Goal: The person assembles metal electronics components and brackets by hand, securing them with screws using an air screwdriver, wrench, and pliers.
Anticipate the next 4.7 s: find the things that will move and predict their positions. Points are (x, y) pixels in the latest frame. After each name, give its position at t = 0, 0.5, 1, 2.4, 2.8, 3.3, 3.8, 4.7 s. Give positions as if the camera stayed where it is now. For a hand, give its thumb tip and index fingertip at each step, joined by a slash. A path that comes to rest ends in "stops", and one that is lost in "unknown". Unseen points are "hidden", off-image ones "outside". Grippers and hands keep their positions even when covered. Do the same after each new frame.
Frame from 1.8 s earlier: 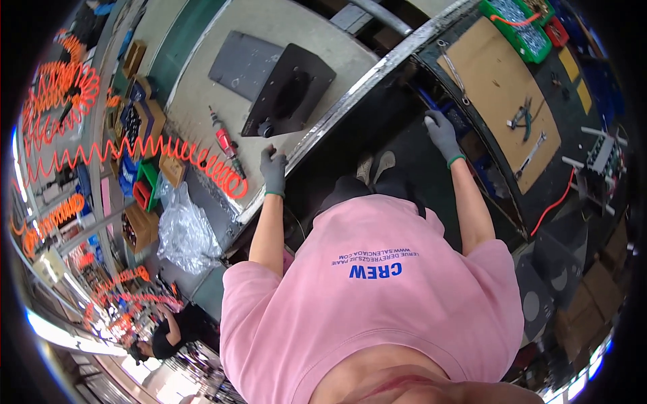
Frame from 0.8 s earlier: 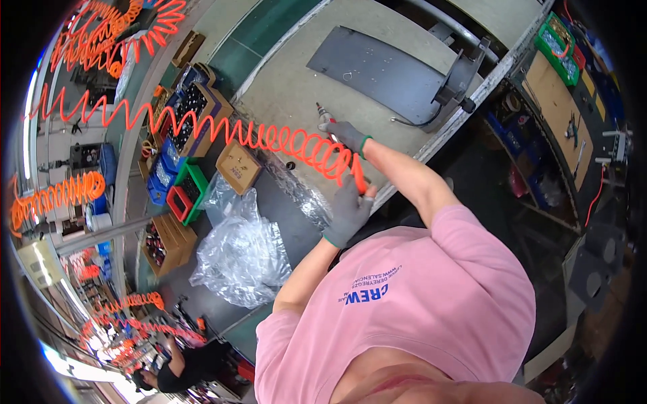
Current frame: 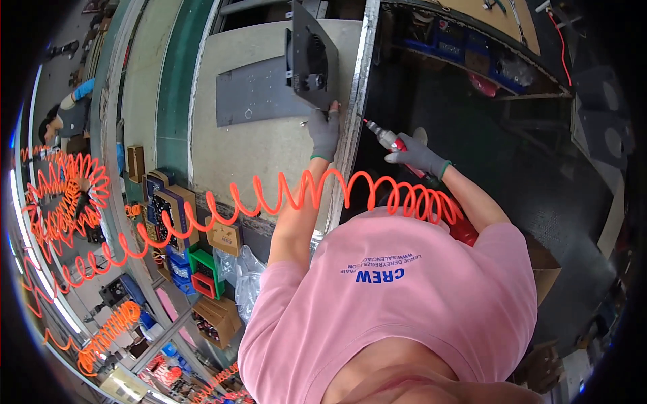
dark gray L-shaped metal bracket: (283, 83) (273, 100) (275, 96) (276, 91) stops
red and silver air screwdriver: (396, 147) (363, 158) (363, 153) (360, 150) (366, 161) (380, 141) (371, 100) (371, 122)
orange coiled air hose: (293, 192) (266, 214) (264, 204) (265, 206) (275, 207) (278, 213) (270, 207) (266, 208)
black square cooling fan: (298, 59) (294, 110) (302, 99) (303, 95) (303, 95) (303, 95) (297, 91) (293, 102)
round wire fan grille: (317, 59) (299, 111) (306, 100) (308, 96) (308, 96) (308, 96) (309, 93) (303, 105)
left hand: (336, 107)/(330, 106) (305, 146)/(302, 142) (316, 143)/(314, 137) (312, 148)/(305, 143) (320, 144)/(313, 146) (310, 152)/(298, 145) (297, 129)/(269, 106) (290, 136)/(273, 114)
right hand: (388, 160)/(397, 148) (360, 174)/(366, 160) (360, 168)/(367, 155) (361, 165)/(368, 151) (366, 180)/(373, 162) (373, 164)/(382, 143) (362, 122)/(368, 101) (356, 131)/(360, 126)

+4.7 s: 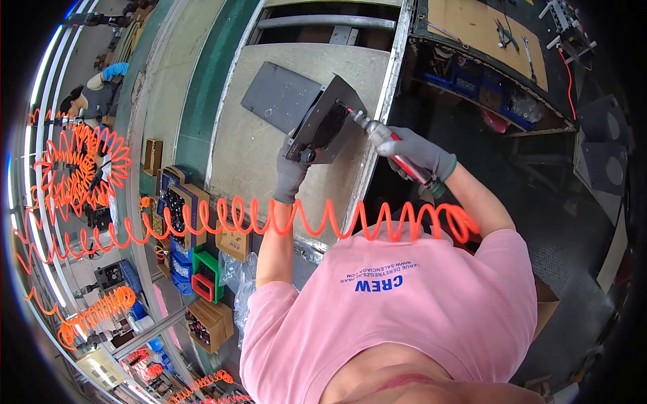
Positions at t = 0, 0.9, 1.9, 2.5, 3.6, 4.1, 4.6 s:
orange coiled air hose: (283, 217) (285, 226) (287, 212) (286, 195) (285, 186) (283, 193) (283, 194)
left hand: (316, 152)/(302, 130) (306, 161)/(291, 149) (351, 126)/(358, 120) (350, 118)/(357, 113) (354, 112)/(358, 111) (349, 117)/(354, 112) (344, 112)/(350, 107)
right hand: (380, 152)/(382, 149) (380, 153)/(384, 147) (390, 165)/(393, 154) (381, 156)/(384, 145) (383, 149)/(385, 140) stops

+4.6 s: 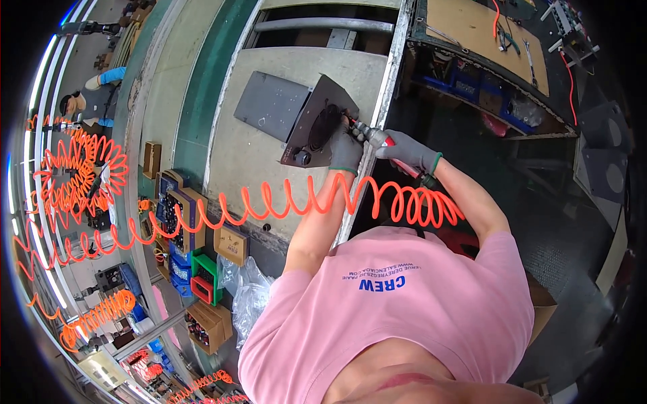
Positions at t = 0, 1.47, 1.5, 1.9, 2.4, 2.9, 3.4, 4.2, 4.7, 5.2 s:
red and silver air screwdriver: (386, 142) (353, 180) (353, 179) (351, 181) (354, 176) (357, 180) (359, 182) (356, 181) (355, 180) (351, 183)
orange coiled air hose: (278, 200) (275, 243) (275, 242) (275, 241) (279, 237) (277, 236) (271, 228) (270, 224) (268, 222) (254, 229)
left hand: (341, 116)/(347, 111) (302, 160)/(306, 146) (301, 160)/(305, 147) (298, 161)/(303, 149) (314, 166)/(304, 149) (312, 165)/(305, 149) (316, 165)/(323, 161) (315, 160)/(322, 161) (316, 159)/(321, 161) (310, 167)/(313, 170)
right hand: (377, 156)/(377, 148) (349, 199)/(355, 180) (349, 199)/(355, 180) (349, 201)/(356, 179) (349, 191)/(349, 187) (351, 200)/(354, 189) (354, 198)/(357, 186) (348, 194)/(350, 186) (347, 193)/(350, 186) (347, 193)/(346, 191)

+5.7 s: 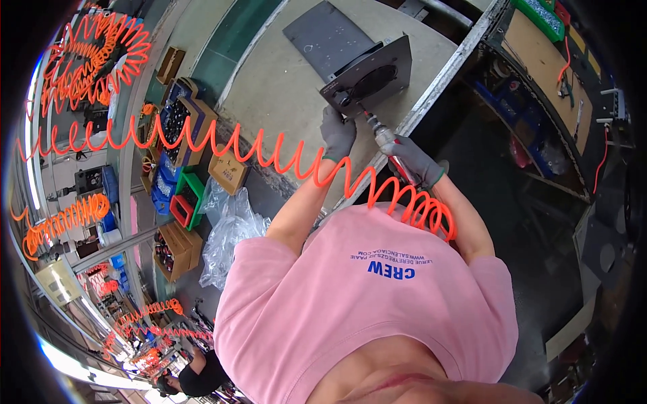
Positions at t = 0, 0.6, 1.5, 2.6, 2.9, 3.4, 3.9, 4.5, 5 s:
red and silver air screwdriver: (388, 142) (390, 144) (393, 143) (388, 142) (387, 141) (392, 140) (392, 144) (393, 146) (388, 164)
orange coiled air hose: (268, 151) (267, 152) (268, 137) (267, 156) (267, 147) (271, 149) (296, 150) (267, 146) (262, 149)
black square cooling fan: (368, 77) (356, 41) stops
round wire fan grille: (373, 82) (376, 88) (376, 88) (376, 88) (376, 88) (382, 92) (380, 93) (387, 94) (363, 122)
left hand: (348, 119)/(339, 106) (357, 107)/(366, 107) (369, 117)/(369, 115) (353, 115)/(354, 112) (360, 118)/(357, 116) (368, 115)/(366, 111) (363, 117)/(363, 113) (378, 111)/(374, 108) (353, 138)/(350, 135)
right hand: (384, 148)/(386, 152) (385, 149)/(384, 151) (387, 149)/(388, 151) (383, 150)/(384, 148) (382, 149)/(384, 149) (384, 150)/(386, 147) (376, 153)/(376, 151) (384, 151)/(385, 149) (387, 177)/(384, 171)

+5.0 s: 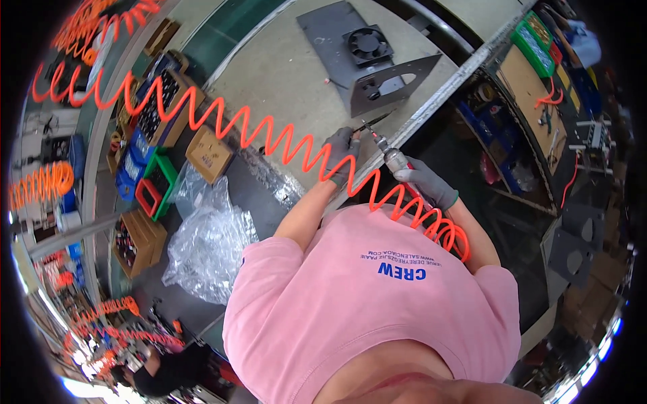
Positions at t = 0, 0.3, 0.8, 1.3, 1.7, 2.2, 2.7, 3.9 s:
red and silver air screwdriver: (398, 164) (373, 168) (346, 146) (335, 133) (335, 132) (336, 132) (336, 132) (322, 135)
orange coiled air hose: (268, 133) (222, 162) (247, 155) (237, 143) (236, 141) (236, 141) (241, 142) (214, 119)
round wire fan grille: (371, 122) (321, 130) (248, 174) (199, 161) (200, 157) (173, 166) (192, 213) hidden
left hand: (355, 137)/(352, 133) (311, 142)/(308, 142) (248, 179)/(250, 183) (199, 168)/(197, 169) (207, 168)/(206, 164) (183, 177)/(182, 179) (194, 226)/(197, 230) (206, 160)/(199, 161)
right hand: (398, 175)/(391, 170) (377, 178)/(370, 175) (340, 156)/(344, 153) (335, 148)/(342, 130) (336, 149)/(344, 128) (337, 148)/(344, 128) (337, 146)/(344, 125) (319, 152)/(328, 135)

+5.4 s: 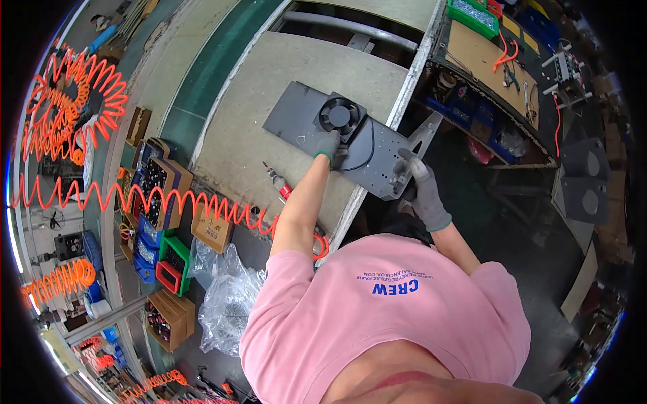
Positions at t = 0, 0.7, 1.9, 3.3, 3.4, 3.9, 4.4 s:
dark gray L-shaped metal bracket: (359, 146) (361, 146) (415, 207) (442, 209) (451, 210) (445, 205) (450, 206)
black square cooling fan: (340, 117) (241, 221) hidden hidden hidden hidden hidden
silver wrench: (527, 100) (527, 100) (527, 100) (527, 100) (527, 100) (527, 100) (531, 150)
left hand: (335, 129)/(340, 137) (250, 244)/(256, 236) (379, 193)/(384, 189) (438, 204)/(437, 205) (443, 207)/(443, 207) (442, 201)/(443, 203) (450, 200)/(451, 202)
right hand: (414, 160)/(397, 154) (431, 140)/(407, 141) (510, 246)/(491, 235) (472, 225)/(477, 227) (491, 208)/(498, 207) (522, 113)/(529, 116) (534, 149)/(527, 145)

